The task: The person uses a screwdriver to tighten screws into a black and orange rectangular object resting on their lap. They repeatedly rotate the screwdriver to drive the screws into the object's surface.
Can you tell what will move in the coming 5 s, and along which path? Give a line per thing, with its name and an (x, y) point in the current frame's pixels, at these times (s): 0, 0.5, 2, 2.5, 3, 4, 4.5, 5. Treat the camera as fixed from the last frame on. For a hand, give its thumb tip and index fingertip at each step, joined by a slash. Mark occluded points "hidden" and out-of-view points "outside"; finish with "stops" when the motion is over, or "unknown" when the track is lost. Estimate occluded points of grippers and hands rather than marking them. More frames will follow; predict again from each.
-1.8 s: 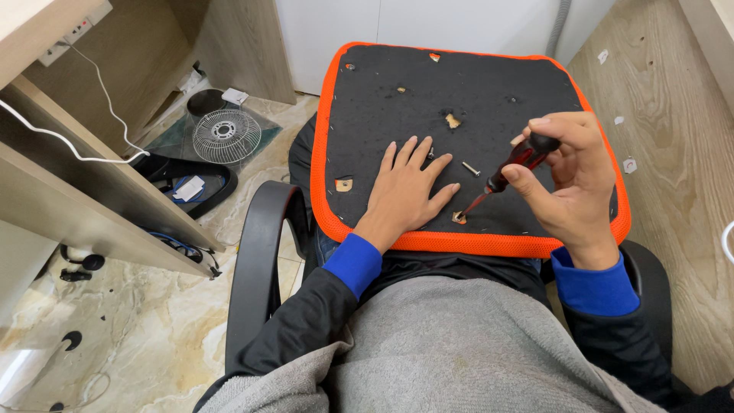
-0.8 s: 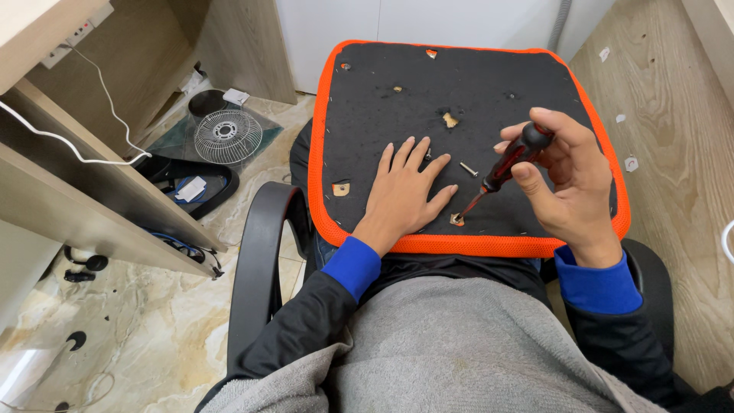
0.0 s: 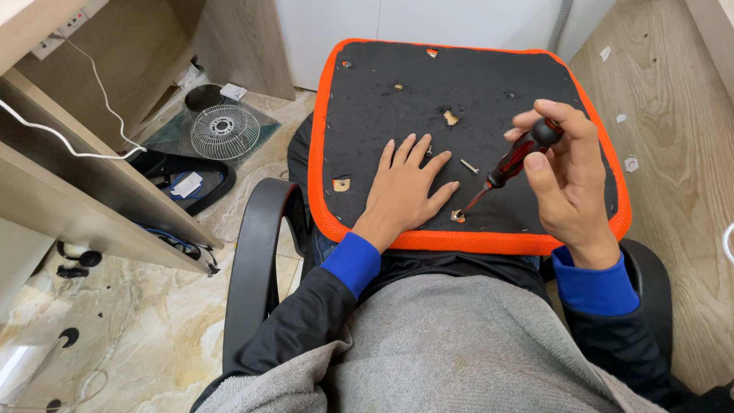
right hand: (526, 159)/(542, 111) (523, 171)/(535, 118) (519, 161)/(534, 118) (511, 163)/(538, 111) (506, 171)/(529, 125) (520, 161)/(537, 113) (530, 164)/(540, 119) (535, 164)/(543, 114)

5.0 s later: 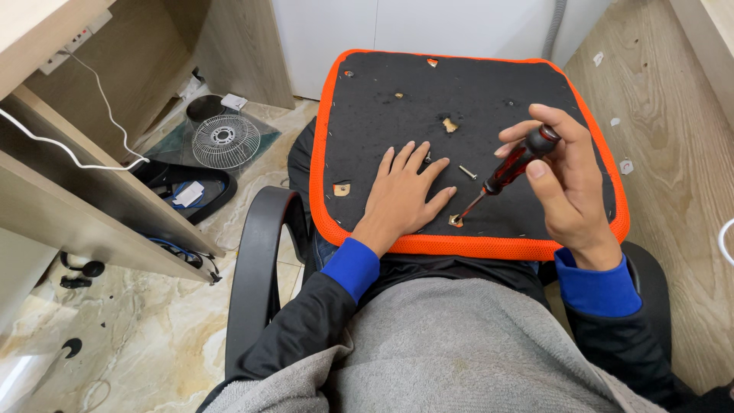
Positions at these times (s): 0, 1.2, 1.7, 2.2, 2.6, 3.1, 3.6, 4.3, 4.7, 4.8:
right hand: (530, 168)/(537, 119) (514, 159)/(531, 119) (522, 162)/(531, 119) (527, 168)/(538, 123) (525, 169)/(534, 128) (536, 162)/(542, 117) (535, 170)/(542, 122) (509, 172)/(532, 127) stops

